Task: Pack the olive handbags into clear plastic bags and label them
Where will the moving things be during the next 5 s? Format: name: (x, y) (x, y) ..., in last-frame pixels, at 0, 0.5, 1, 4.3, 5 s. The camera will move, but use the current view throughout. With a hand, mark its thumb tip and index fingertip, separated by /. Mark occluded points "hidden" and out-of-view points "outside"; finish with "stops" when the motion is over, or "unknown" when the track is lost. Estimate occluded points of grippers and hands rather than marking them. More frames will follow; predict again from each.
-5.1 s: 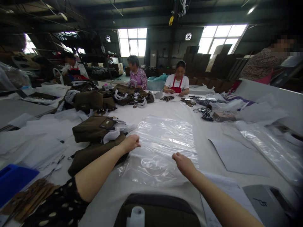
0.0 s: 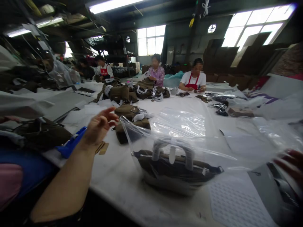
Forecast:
olive handbag: (174, 172) (175, 165) (176, 155) hidden (166, 164)
clear plastic bag: (178, 154) (177, 150) (177, 162) hidden (157, 167)
piece of clear tape: hidden hidden hidden (205, 150) (156, 145)
left hand: (110, 118)/(118, 110) (143, 118)/(144, 122) (149, 153)/(146, 162) unknown

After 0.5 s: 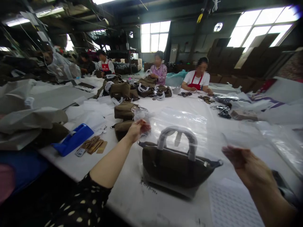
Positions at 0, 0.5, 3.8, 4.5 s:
olive handbag: (176, 169) (177, 158) hidden (166, 167)
clear plastic bag: (179, 154) (178, 166) hidden (157, 170)
piece of clear tape: hidden hidden (208, 155) (157, 147)
left hand: (145, 118)/(145, 122) (149, 156)/(146, 164) unknown
right hand: (240, 147)/(238, 149) (221, 187)/(218, 197) (212, 155)/(213, 160) (156, 145)/(157, 146)

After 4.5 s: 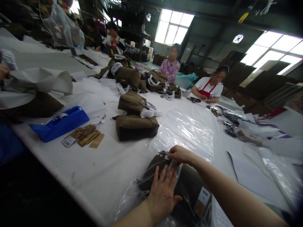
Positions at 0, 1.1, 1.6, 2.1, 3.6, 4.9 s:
olive handbag: (176, 188) (181, 176) (191, 185) outside (190, 175) (193, 185)
clear plastic bag: (168, 192) (181, 181) (200, 176) outside (186, 192) (188, 203)
right hand: (169, 158)/(170, 160) (135, 204)/(134, 202) outside/(298, 208) outside outside outside

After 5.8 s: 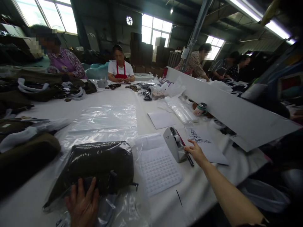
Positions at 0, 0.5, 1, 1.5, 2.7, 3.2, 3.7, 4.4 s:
olive handbag: (97, 169) (100, 171) (101, 173) (103, 169) (103, 195) (101, 191) (103, 188) (100, 200)
clear plastic bag: (102, 180) (104, 192) (102, 192) (104, 192) (100, 205) (101, 199) (101, 195) (96, 210)
piece of clear tape: (182, 148) (178, 160) hidden hidden hidden hidden hidden hidden
piece of clear tape: hidden hidden hidden hidden hidden hidden (187, 155) (71, 213)
left hand: (96, 190)/(93, 178) (94, 194)/(93, 181) (94, 199)/(92, 185) (94, 194)/(93, 178) (92, 221)/(87, 201) (94, 214)/(87, 197) (95, 212)/(86, 195) (91, 221)/(75, 205)
right hand: (186, 148)/(188, 144) (175, 161)/(181, 166) unknown

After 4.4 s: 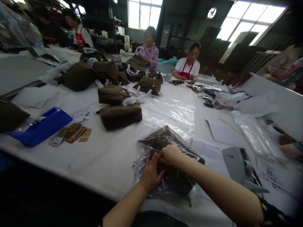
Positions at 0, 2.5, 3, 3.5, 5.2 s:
olive handbag: (121, 116) (124, 119) (135, 121) (146, 134) (203, 202)
left hand: (164, 171)/(159, 155) (106, 99)/(105, 101) (115, 110)/(117, 113) (127, 124)/(130, 129) (199, 161)/(205, 163)

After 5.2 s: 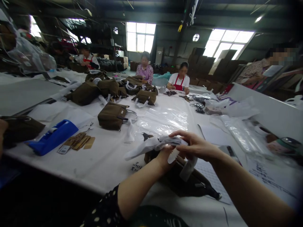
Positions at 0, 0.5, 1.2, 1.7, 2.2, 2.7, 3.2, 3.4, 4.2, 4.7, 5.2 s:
olive handbag: (182, 177) (173, 186) (173, 202) (170, 190) (161, 174) (160, 159) (163, 146) stops
clear plastic bag: (166, 123) (166, 123) (166, 123) (166, 123) (166, 123) (166, 123) (166, 123) (162, 128) (164, 124) (163, 126) (163, 129)
left hand: (181, 151)/(186, 152) (133, 172)/(142, 160) (157, 170)/(158, 172) (153, 164)/(147, 151) (142, 173)/(136, 156) (161, 162)/(161, 148) (145, 136)/(149, 133) (146, 144)/(151, 137) (149, 134)/(147, 136) (154, 119)/(152, 121) (149, 136)/(147, 134)
right hand: (176, 147)/(169, 137) (187, 192)/(171, 176) (177, 192)/(170, 182) (189, 176)/(191, 166) (178, 174)/(187, 159) (165, 159)/(164, 147) (178, 141)/(174, 132) (174, 140)/(171, 141) (177, 143)/(174, 138) (172, 123)/(173, 122) (187, 144)/(182, 143)

